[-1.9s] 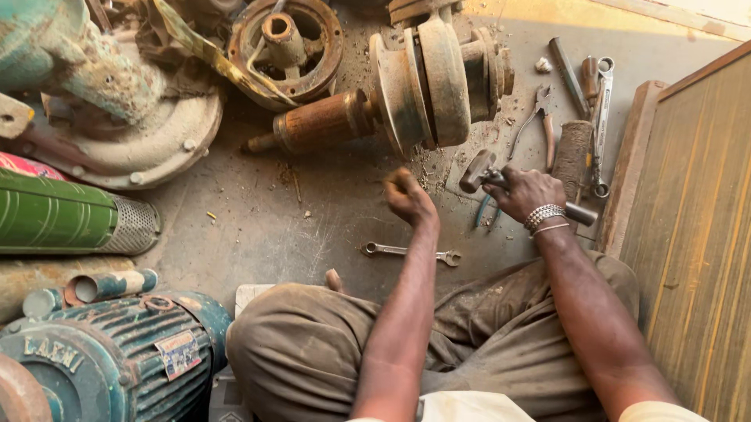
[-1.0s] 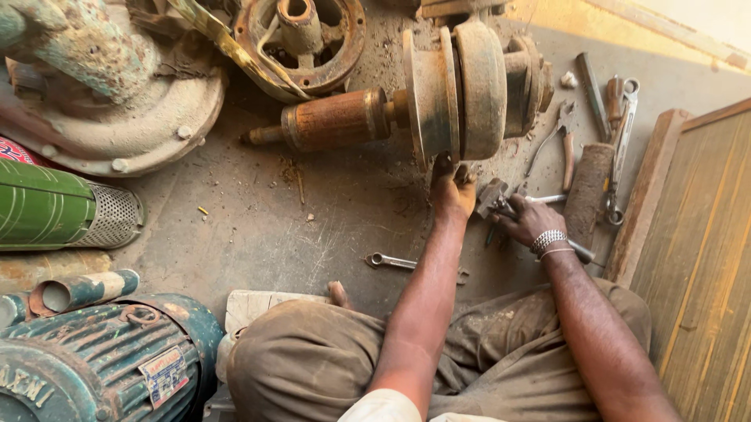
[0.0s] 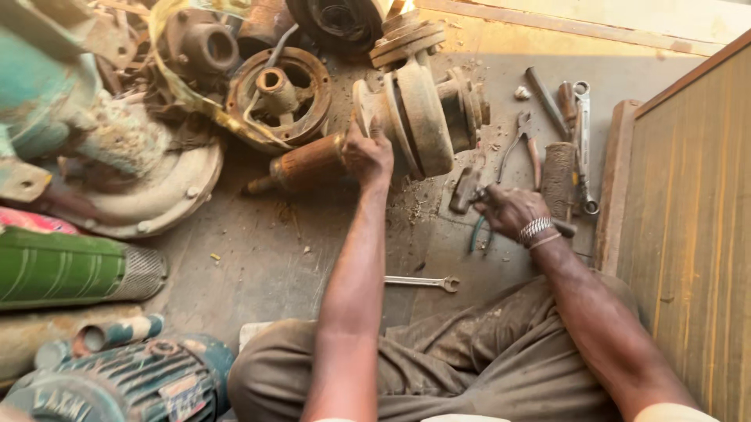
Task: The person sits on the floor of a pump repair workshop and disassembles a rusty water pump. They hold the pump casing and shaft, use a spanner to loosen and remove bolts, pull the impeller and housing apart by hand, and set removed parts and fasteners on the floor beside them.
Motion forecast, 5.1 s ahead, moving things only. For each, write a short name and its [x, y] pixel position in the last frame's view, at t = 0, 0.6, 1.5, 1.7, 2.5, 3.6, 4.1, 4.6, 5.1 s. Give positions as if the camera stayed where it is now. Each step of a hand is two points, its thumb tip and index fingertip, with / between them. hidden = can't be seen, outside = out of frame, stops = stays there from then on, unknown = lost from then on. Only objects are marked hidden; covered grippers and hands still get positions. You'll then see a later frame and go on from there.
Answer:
metal-handled hammer: [505, 205] [506, 209] [492, 193] [476, 192] stops
long wooden-handled screwdriver: hidden hidden hidden hidden [580, 201] [345, 174] [385, 186] [352, 124] [367, 200]
left hand: [376, 113]/[359, 113] [375, 116]/[355, 113] [366, 125]/[350, 118] [366, 129]/[350, 120] [370, 123]/[350, 111] [312, 135]/[320, 162] [387, 170]/[381, 171] [324, 73]/[324, 91] [370, 159]/[367, 182]
right hand: [473, 208]/[488, 201] [480, 213]/[496, 210] [462, 192]/[476, 185] [530, 158]/[539, 158] [567, 193]/[581, 184] [450, 87]/[452, 70] [448, 99]/[452, 73] [452, 100]/[454, 78] [453, 102]/[455, 82]

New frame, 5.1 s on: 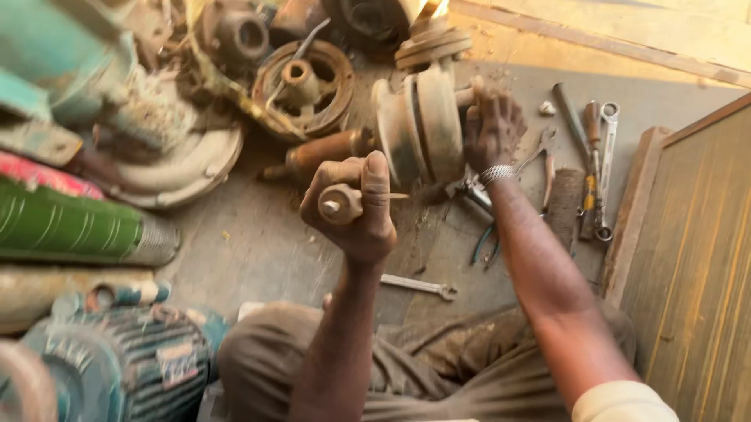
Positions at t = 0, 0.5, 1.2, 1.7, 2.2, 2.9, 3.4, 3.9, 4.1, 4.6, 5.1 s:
long wooden-handled screwdriver: [366, 199] [412, 203] [419, 251] [392, 240] [395, 230] [398, 232] [376, 213] [421, 251] [435, 253] [421, 247] [432, 241]
left hand: [373, 160]/[369, 182] [437, 188]/[426, 201] [451, 270]/[430, 267] [388, 248]/[392, 244] [372, 245]/[377, 237] [377, 273]/[381, 264] [324, 261]/[324, 245] [416, 301]/[419, 294] [428, 302]/[427, 296] [417, 290]/[415, 281] [432, 287]/[428, 278]
right hand: [474, 111]/[478, 91] [460, 213]/[463, 196] [449, 243]/[422, 239] [393, 218]/[388, 230] [373, 214]/[373, 217] [376, 209]/[380, 200] [359, 204]/[375, 192] [409, 235]/[412, 227] [420, 239]/[422, 230] [416, 227]/[418, 229] [433, 231]/[433, 224]

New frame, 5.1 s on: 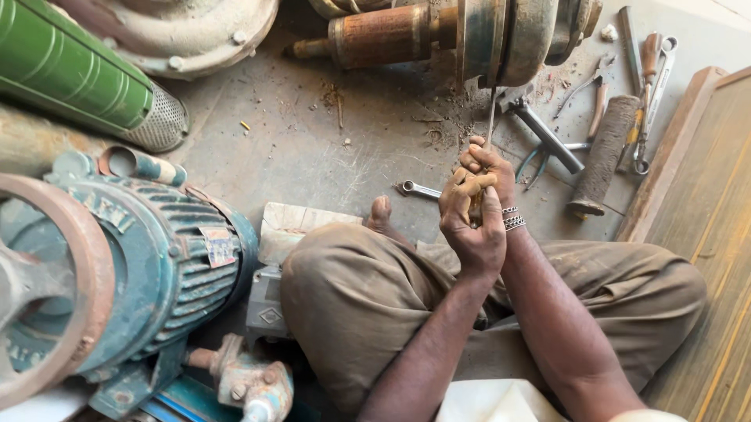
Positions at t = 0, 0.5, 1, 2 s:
rusty pump assembly with rotor shaft: [483, 29] [483, 29] [483, 29] [469, 12]
long wooden-handled screwdriver: [486, 152] [502, 157] [481, 157] hidden
left hand: [496, 192]/[494, 183] [523, 208]/[480, 179] [491, 198]/[461, 183] [439, 44]/[425, 51]
right hand: [477, 147]/[475, 142] [489, 156]/[483, 146] [465, 155]/[462, 147] [577, 67]/[596, 49]

